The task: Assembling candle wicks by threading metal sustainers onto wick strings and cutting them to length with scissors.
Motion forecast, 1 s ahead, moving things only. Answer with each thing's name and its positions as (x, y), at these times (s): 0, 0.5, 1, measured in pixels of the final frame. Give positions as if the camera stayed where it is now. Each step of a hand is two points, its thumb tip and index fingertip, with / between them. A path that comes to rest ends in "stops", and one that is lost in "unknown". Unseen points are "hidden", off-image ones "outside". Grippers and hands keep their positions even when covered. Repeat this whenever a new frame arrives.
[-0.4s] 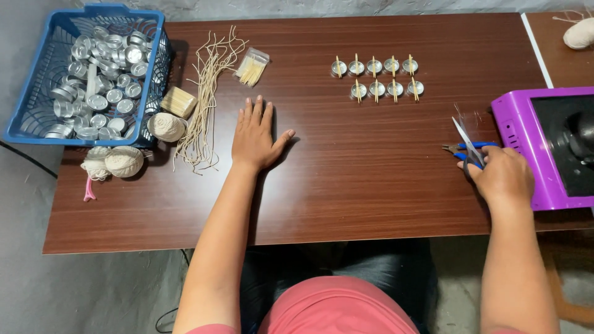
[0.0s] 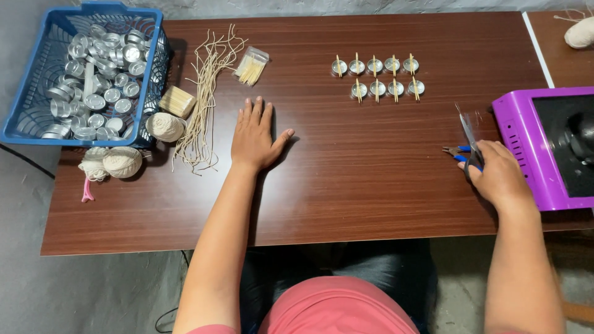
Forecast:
black-handled scissors: (472, 147) (481, 157) (477, 159)
blue-handled pliers: (459, 153) (469, 164) (472, 166)
right hand: (464, 165)/(474, 146) (465, 172)/(493, 169) (467, 177)/(484, 187)

